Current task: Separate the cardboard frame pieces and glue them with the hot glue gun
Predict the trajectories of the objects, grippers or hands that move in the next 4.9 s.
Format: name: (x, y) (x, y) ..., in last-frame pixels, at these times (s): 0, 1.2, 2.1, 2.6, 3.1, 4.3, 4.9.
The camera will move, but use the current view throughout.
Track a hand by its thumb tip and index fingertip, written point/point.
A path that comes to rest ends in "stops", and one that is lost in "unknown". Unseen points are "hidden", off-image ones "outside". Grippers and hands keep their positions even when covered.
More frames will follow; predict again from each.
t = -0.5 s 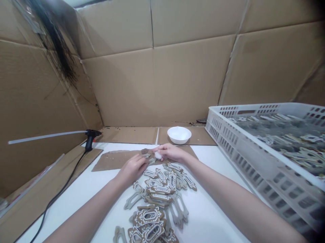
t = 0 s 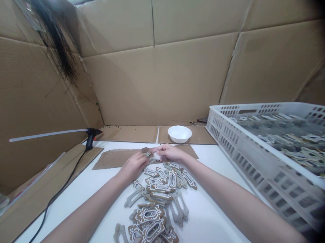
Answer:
small white wad: (157, 157) (157, 157) (157, 155) (158, 155) (158, 156) (155, 163) (158, 159)
cardboard frame piece: hidden hidden hidden hidden (150, 173) (150, 153) (148, 154)
left hand: (149, 162)/(151, 163) (148, 161)/(151, 162) (146, 161)/(146, 163) (155, 168)/(158, 169) (145, 175)/(155, 170) (149, 158)/(150, 158) (146, 156)/(143, 160)
right hand: (156, 154)/(150, 153) (155, 155)/(149, 154) (155, 152)/(150, 153) (156, 152)/(152, 153) (155, 152)/(152, 153) (150, 159)/(153, 162) (153, 155)/(155, 159)

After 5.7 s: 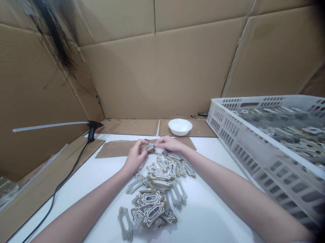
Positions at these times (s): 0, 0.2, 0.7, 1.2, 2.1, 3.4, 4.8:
small white wad: (159, 150) (159, 150) (159, 148) (160, 147) (163, 146) (165, 145) (165, 148)
cardboard frame piece: (150, 147) (150, 147) (131, 140) (132, 144) hidden (129, 144) (129, 144)
left hand: (146, 149)/(148, 145) (147, 148)/(149, 144) (129, 142)/(132, 140) (130, 143)/(131, 144) (145, 146)/(146, 149) (153, 153)/(152, 156) (149, 152)/(148, 154)
right hand: (154, 146)/(157, 150) (154, 147)/(156, 150) (155, 144)/(154, 147) (155, 143)/(152, 144) (158, 143)/(153, 143) (161, 142)/(156, 141) (161, 144)/(157, 146)

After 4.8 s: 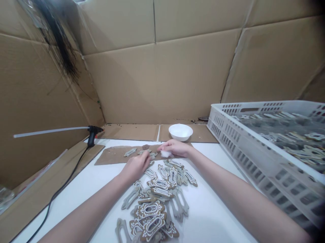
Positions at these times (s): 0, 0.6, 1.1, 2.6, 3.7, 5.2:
small white wad: (166, 154) (158, 163) (158, 167) (168, 156) (168, 151) (168, 153)
cardboard frame piece: (151, 173) (151, 173) (146, 164) (155, 155) (131, 151) hidden
left hand: (149, 158)/(148, 160) (138, 149)/(137, 153) (138, 149)/(137, 153) (151, 161)/(154, 159) (126, 149)/(125, 152) (142, 151)/(144, 150)
right hand: (161, 150)/(157, 152) (152, 157)/(153, 163) (153, 161)/(156, 165) (162, 155)/(162, 157) (162, 148)/(159, 150) (156, 149)/(155, 155)

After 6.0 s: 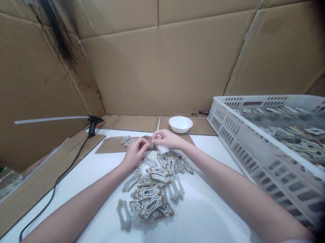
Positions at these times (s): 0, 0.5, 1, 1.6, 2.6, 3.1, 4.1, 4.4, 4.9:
small white wad: (162, 148) (167, 145) (168, 143) (164, 146) (165, 148) (169, 144) (167, 144) (166, 146) (163, 147)
cardboard frame piece: (149, 162) (149, 161) (148, 145) (150, 145) (150, 141) (156, 136) hidden hidden hidden
cardboard frame piece: hidden hidden hidden hidden hidden (161, 161) (157, 151) stops
left hand: (149, 144)/(148, 147) (147, 163)/(151, 159) (148, 147)/(145, 145) (150, 149)/(148, 145) (149, 147)/(147, 146) (149, 146)/(147, 140) (153, 153)/(152, 152) (154, 156)/(152, 154) (154, 154)/(155, 153)
right hand: (152, 143)/(153, 144) (156, 142)/(161, 144) (156, 140)/(162, 142) (154, 143)/(159, 144) (156, 142)/(155, 140) (160, 141)/(161, 137) (154, 138)/(161, 140) (153, 139)/(161, 140) (152, 141)/(157, 144)

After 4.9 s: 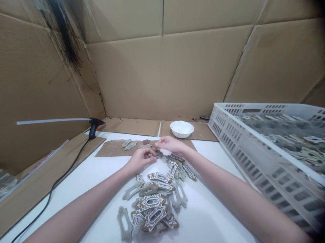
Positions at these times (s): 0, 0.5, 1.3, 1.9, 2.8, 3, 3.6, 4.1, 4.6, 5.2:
small white wad: (166, 152) (161, 157) (163, 152) (164, 150) (163, 151) (162, 154) (165, 152) (167, 155) (178, 148) (174, 146)
cardboard frame piece: (156, 154) (155, 151) (152, 147) (153, 145) (151, 145) (152, 146) (153, 143) (156, 142) (168, 137) hidden
left hand: (156, 159)/(156, 157) (156, 152)/(157, 153) (151, 147)/(150, 149) (152, 148)/(149, 145) (152, 150)/(149, 146) (153, 150)/(150, 147) (152, 148)/(148, 145) (151, 147)/(151, 145) (149, 146)/(150, 147) (161, 167)/(169, 165)
right hand: (154, 145)/(159, 148) (150, 148)/(156, 144) (152, 144)/(156, 145) (156, 144)/(158, 143) (154, 144)/(157, 144) (154, 145)/(158, 144) (156, 143)/(157, 138) (157, 145)/(154, 141) (171, 141)/(172, 138) (167, 138)/(169, 138)

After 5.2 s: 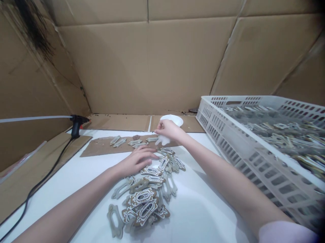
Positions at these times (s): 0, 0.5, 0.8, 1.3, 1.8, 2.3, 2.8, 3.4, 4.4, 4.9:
small white wad: (164, 140) (164, 136) (165, 129) (165, 131) (164, 134) (163, 137) (162, 140) hidden (168, 144) (168, 151)
cardboard frame piece: hidden (166, 152) (166, 152) (165, 151) (143, 142) (141, 141) (141, 140) (145, 142) (141, 141) (134, 139)
left hand: (152, 161)/(159, 159) (152, 161)/(151, 165) (159, 151)/(165, 149) (162, 149)/(166, 149) (142, 143)/(144, 143) (143, 143)/(143, 143) (140, 143)/(138, 138) (143, 145)/(144, 140) (139, 143)/(140, 139) (132, 140)/(133, 138)
right hand: (157, 132)/(159, 133) (154, 128)/(158, 132) (156, 120)/(159, 125) (156, 123)/(157, 128) (145, 142)/(146, 146) (146, 146)/(145, 148) (152, 136)/(152, 137) (148, 143)/(151, 145) (156, 142)/(155, 141) (158, 151)/(155, 149)

